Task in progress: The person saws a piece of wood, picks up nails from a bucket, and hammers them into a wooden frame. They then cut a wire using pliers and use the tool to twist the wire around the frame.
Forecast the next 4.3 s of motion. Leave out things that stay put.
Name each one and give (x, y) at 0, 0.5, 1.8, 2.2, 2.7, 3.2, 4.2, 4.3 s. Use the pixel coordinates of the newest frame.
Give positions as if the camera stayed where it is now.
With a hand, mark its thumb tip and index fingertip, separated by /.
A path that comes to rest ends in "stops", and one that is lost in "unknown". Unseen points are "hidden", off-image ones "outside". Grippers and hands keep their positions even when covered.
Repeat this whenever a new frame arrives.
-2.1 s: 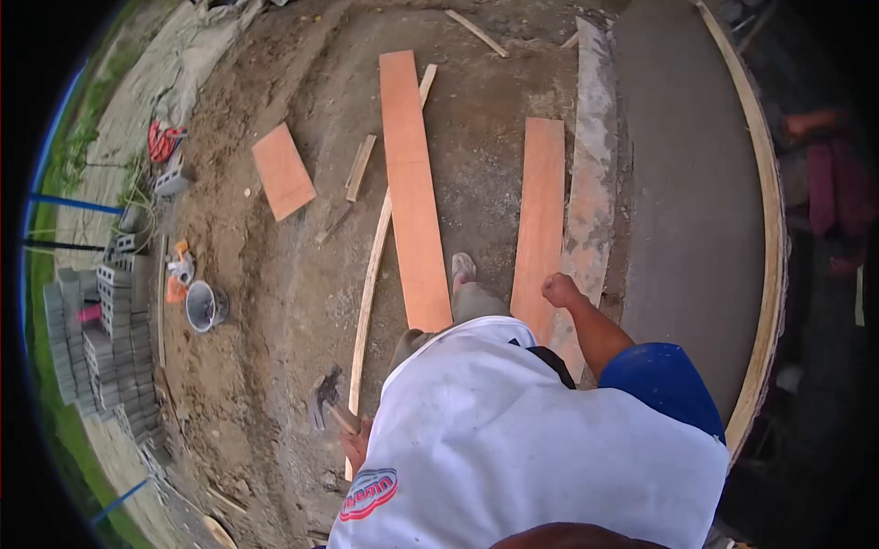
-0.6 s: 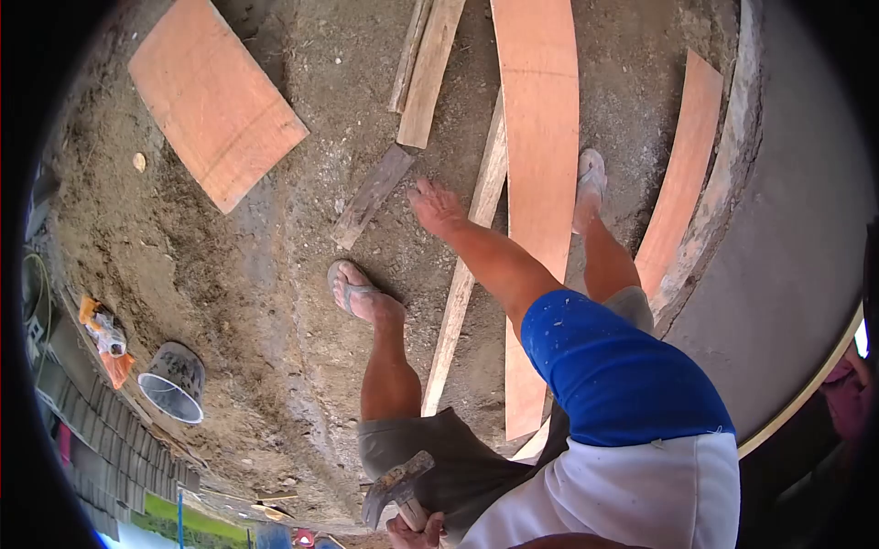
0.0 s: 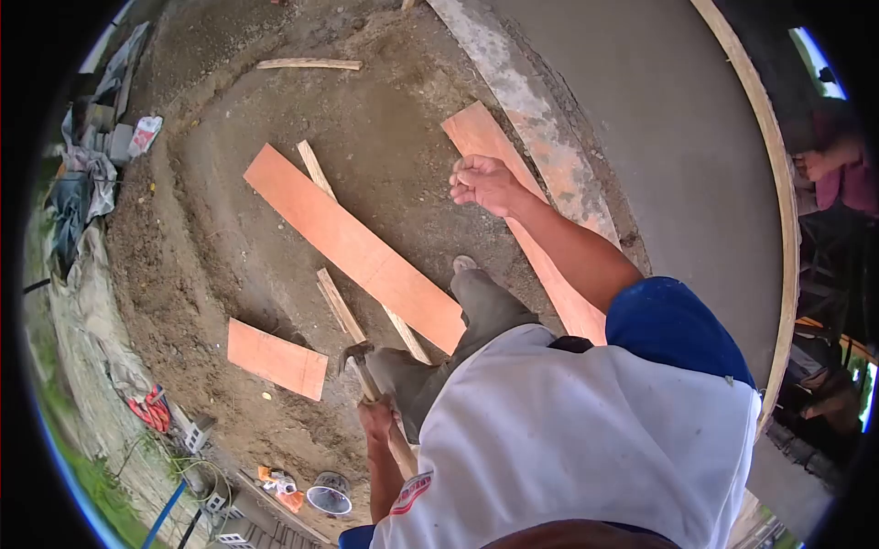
claw hammer with wooden handle: (379, 406) (331, 165) hidden hidden hidden hidden hidden hidden
small metal nail: (467, 170) outside outside outside outside hidden hidden hidden
left hand: (388, 396)/(388, 403) (339, 182)/(330, 188) unknown
right hand: (457, 180)/(456, 178) outside outside outside outside stops

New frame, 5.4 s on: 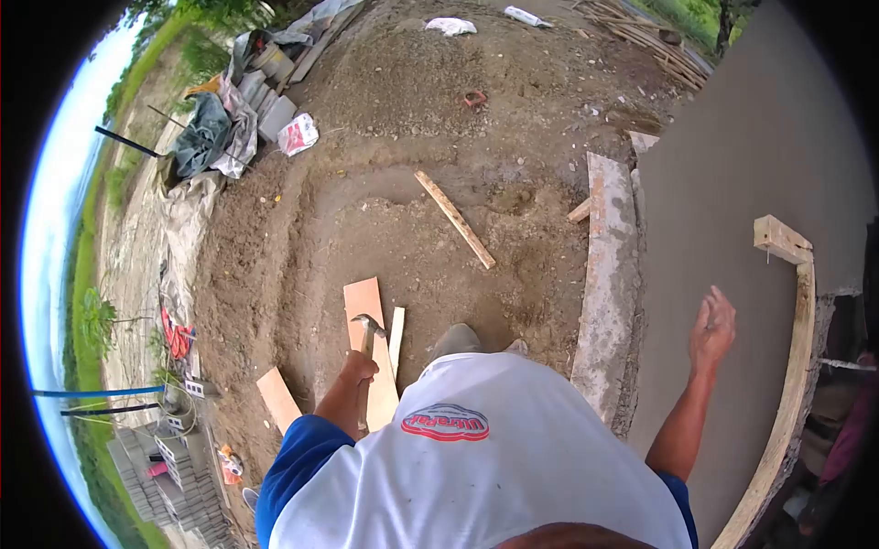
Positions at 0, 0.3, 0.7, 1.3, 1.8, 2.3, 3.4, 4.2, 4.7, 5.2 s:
claw hammer with wooden handle: (365, 364) (378, 394) (387, 429) (468, 492) (400, 494) (410, 518) outside outside outside hidden
left hand: (376, 368)/(369, 369) (391, 402)/(388, 407) (407, 439)/(407, 446) (472, 487)/(476, 488) (408, 493)/(411, 494) (415, 515)/(417, 514) outside outside outside outside
right hand: (704, 307)/(710, 298) (568, 360)/(578, 361) (576, 290)/(584, 287) (469, 311)/(478, 306) (368, 322)/(373, 320) (353, 359)/(354, 354) outside outside outside outside

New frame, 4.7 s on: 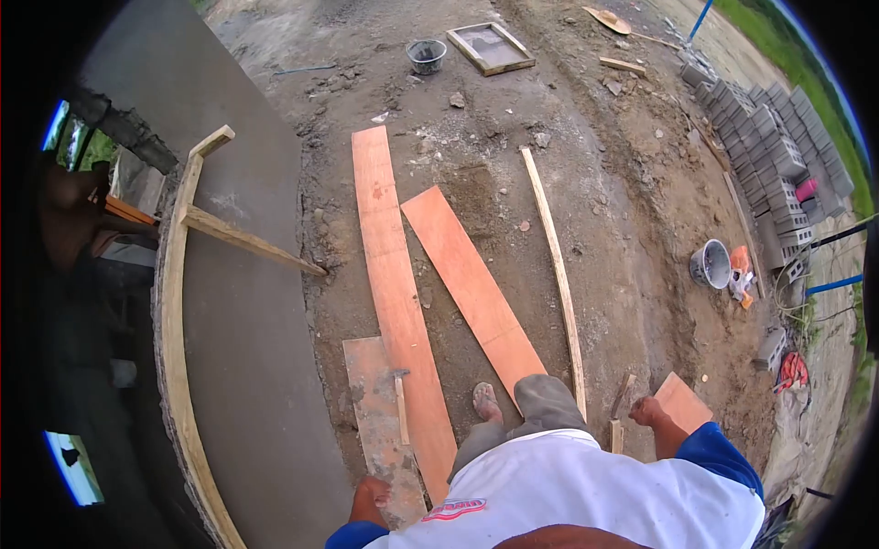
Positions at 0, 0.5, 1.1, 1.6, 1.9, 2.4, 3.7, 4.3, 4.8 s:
left hand: (390, 482)/(391, 487) (447, 270)/(445, 277) (440, 135)/(436, 140) (374, 59)/(373, 66) (368, 70)/(368, 73) (357, 49)/(358, 54) (220, 55)/(222, 58) (212, 68)/(213, 70) (200, 52)/(201, 54)
right hand: (630, 417)/(633, 414) (607, 250)/(609, 255) (575, 141)/(581, 150) (528, 58)/(529, 60) (492, 55)/(493, 56) (388, 6)/(391, 7) (262, 40)/(265, 41) (275, 36)/(279, 36) (240, 26)/(244, 27)

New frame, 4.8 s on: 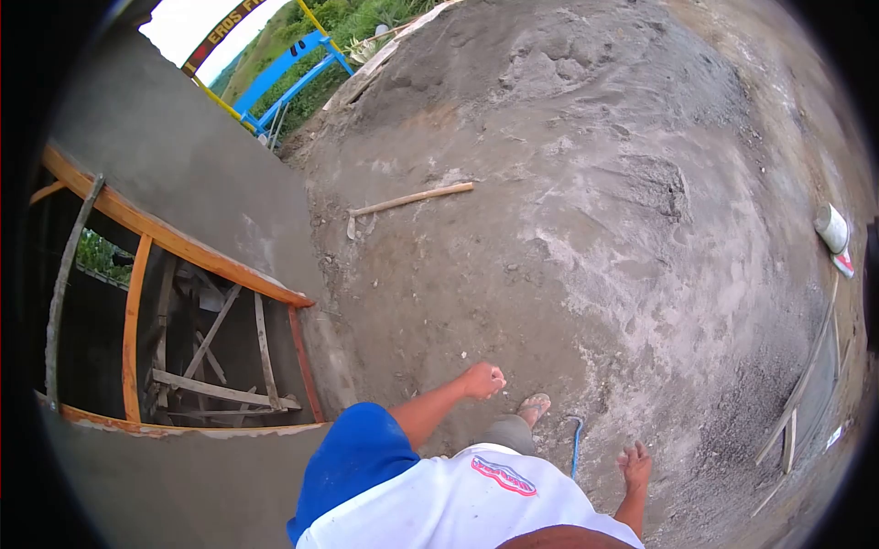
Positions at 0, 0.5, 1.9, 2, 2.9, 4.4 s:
left hand: (503, 384)/(498, 388) (478, 422)/(468, 422) outside outside outside outside
right hand: (630, 450)/(635, 442) (597, 523)/(597, 522) outside outside outside outside

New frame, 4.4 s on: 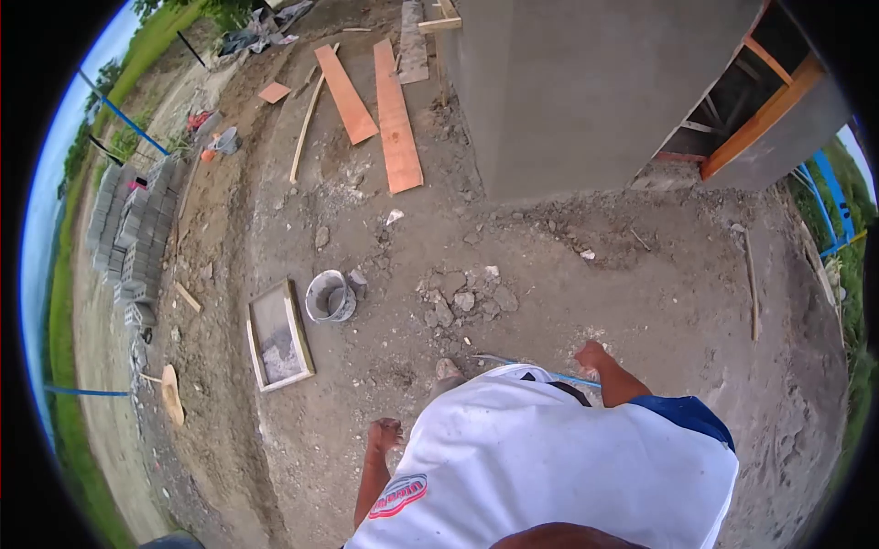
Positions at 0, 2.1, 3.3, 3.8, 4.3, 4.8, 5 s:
left hand: (400, 426)/(401, 429) (235, 135)/(234, 138) (256, 59)/(256, 60) (263, 28)/(263, 29) (268, 23)/(268, 24) (265, 17)/(266, 17) (266, 14)/(267, 13)
right hand: (581, 365)/(581, 363) (292, 73)/(295, 74) (300, 22)/(301, 23) (307, 22)/(309, 21) (306, 4)/(308, 4) (294, 7)/(295, 7) (298, 6)/(299, 6)

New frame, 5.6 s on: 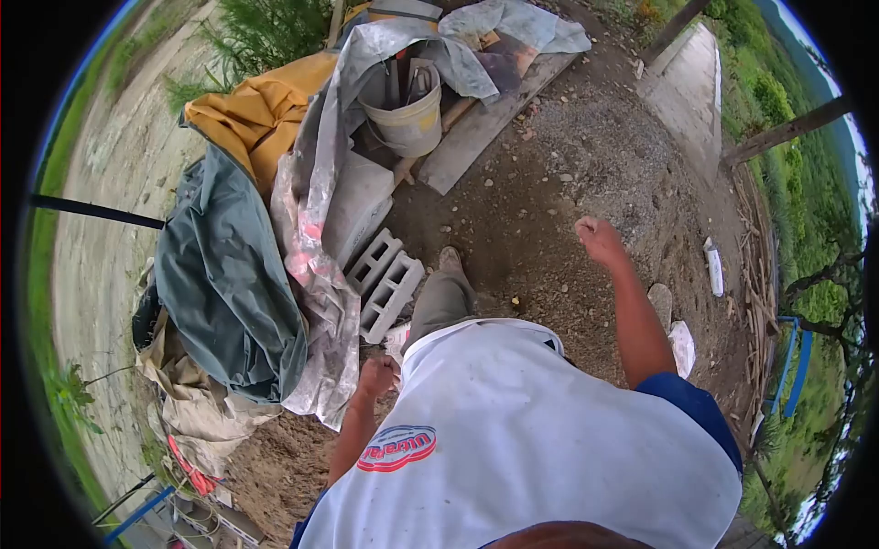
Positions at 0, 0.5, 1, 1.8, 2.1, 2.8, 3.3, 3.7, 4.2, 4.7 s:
blue-handled cutting pliers: hidden hidden hidden hidden hidden (375, 102) (415, 432) (443, 547) outside outside
left hand: (385, 371)/(396, 373) (371, 290)/(379, 287) (423, 280)/(423, 275) (485, 246)/(486, 239) (479, 256)/(480, 249) (471, 268)/(472, 272) (435, 431)/(416, 426) (444, 548)/(443, 537) outside outside
right hand: (577, 231)/(577, 229) (484, 162)/(484, 166) (427, 99)/(426, 101) (388, 100)/(389, 98) (382, 100)/(384, 98) (375, 100)/(370, 99) (395, 429)/(392, 425) outside (361, 503)/(358, 498) (348, 526)/(342, 521)

